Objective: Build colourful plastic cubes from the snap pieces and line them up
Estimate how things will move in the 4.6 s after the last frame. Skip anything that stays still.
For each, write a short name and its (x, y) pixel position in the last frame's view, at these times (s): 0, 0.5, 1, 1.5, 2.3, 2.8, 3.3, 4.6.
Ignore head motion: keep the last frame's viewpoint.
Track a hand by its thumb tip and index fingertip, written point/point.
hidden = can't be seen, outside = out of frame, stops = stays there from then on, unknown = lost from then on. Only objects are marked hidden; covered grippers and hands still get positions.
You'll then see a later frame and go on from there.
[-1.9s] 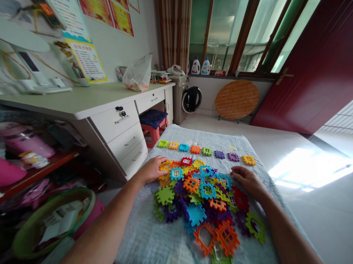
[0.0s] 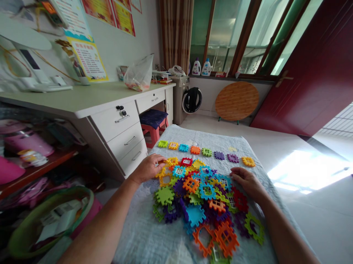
yellow snap piece: (173, 161) (173, 161) (173, 161) (170, 158) (175, 158) (175, 152) (175, 144) (174, 145)
left hand: (165, 164)/(168, 163) (166, 178)/(169, 164) (164, 178)/(169, 167) (172, 166)/(171, 155) (175, 166)/(174, 160) (174, 159)/(174, 152) (172, 149)/(176, 143) (173, 149)/(179, 136)

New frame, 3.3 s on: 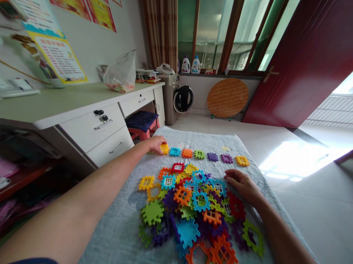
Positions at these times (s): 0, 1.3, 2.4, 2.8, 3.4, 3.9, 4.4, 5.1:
blue snap piece with cutout: (201, 201) (201, 201) (201, 201) (205, 197) (182, 175) (175, 183) (175, 181) (169, 178)
left hand: (161, 154)/(166, 147) (163, 154)/(169, 140) (185, 200)/(191, 191) (203, 209)/(204, 198) (187, 178)/(189, 176) (173, 190)/(183, 177) (174, 188)/(183, 172) (167, 186)/(177, 171)

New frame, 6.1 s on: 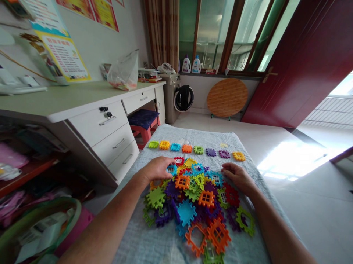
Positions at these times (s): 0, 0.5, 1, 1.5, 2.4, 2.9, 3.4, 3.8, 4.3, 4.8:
blue snap piece with cutout: (172, 169) (169, 154) (177, 146) stops
blue lattice snap piece: (172, 171) (169, 156) (177, 147) (177, 146) hidden hidden hidden hidden hidden hidden
orange snap piece: (166, 166) (166, 166) (166, 166) (166, 166) (166, 166) (168, 165) (170, 164) (171, 163) (175, 172) (175, 171)
left hand: (171, 176)/(176, 167) (170, 161)/(173, 152) (175, 149)/(178, 143) (175, 149)/(179, 143) (175, 152)/(180, 147) (169, 167)/(176, 165) (166, 167)/(171, 159) (174, 168)/(177, 165) (177, 178)/(181, 167) (177, 178)/(181, 166)

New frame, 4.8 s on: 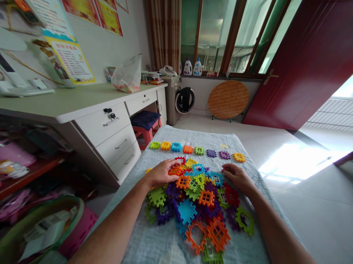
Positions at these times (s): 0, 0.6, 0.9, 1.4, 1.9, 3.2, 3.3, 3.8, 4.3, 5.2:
orange window snap piece: (184, 182) (184, 182) (181, 180) (183, 180) (182, 181) (184, 183) (185, 183) (184, 150) (189, 147) (190, 148)
orange snap piece: (176, 171) (177, 173) (181, 179) (183, 179) (182, 179) (184, 181) (185, 181) (184, 149) (189, 146) (189, 147)
left hand: (178, 178)/(182, 166) (179, 184)/(186, 167) (181, 193)/(190, 174) (185, 195)/(191, 173) (183, 192)/(191, 175) (184, 193)/(194, 178) (184, 193)/(194, 178) (183, 158)/(189, 148) (187, 153)/(191, 145) (188, 155)/(193, 144)

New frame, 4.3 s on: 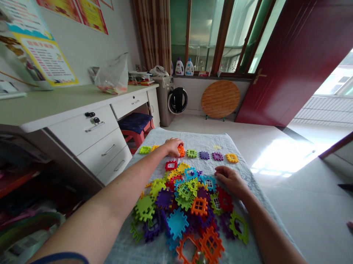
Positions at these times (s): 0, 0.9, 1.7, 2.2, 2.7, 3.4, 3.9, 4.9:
solid green snap piece: hidden hidden (184, 203) (184, 203) (184, 203) (182, 204) (172, 191) (171, 182)
green window snap piece: (185, 191) (185, 191) (185, 191) (186, 192) (176, 175) hidden hidden hidden
left hand: (178, 157)/(183, 147) (180, 159)/(185, 147) (173, 185)/(181, 178) (181, 199)/(189, 192) (178, 180)/(180, 173) (182, 215)/(189, 198) (181, 202)/(181, 192) (172, 188)/(176, 174)

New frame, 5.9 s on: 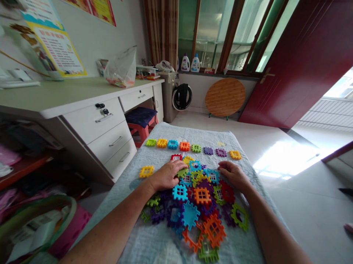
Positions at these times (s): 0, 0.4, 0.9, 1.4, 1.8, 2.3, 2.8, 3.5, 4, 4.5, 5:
solid green snap piece: (182, 173) (181, 176) (179, 175) (181, 175) (181, 175) (182, 168) (197, 146) stops
left hand: (176, 179)/(191, 169) (178, 184)/(191, 169) (178, 183)/(189, 166) (179, 184)/(190, 167) (179, 183)/(190, 167) (181, 175)/(191, 161) (197, 150)/(201, 141) (197, 151)/(202, 143) (197, 152)/(202, 144) (201, 155)/(205, 146) (176, 172)/(184, 168)
right hand: (219, 169)/(218, 165) (219, 169)/(218, 165) (220, 169)/(218, 165) (219, 169)/(218, 165) (219, 170)/(218, 165) (220, 169)/(218, 165) (220, 169)/(218, 165) (220, 169)/(218, 165) (220, 169)/(218, 165) (220, 169)/(218, 166) (215, 178)/(213, 170)

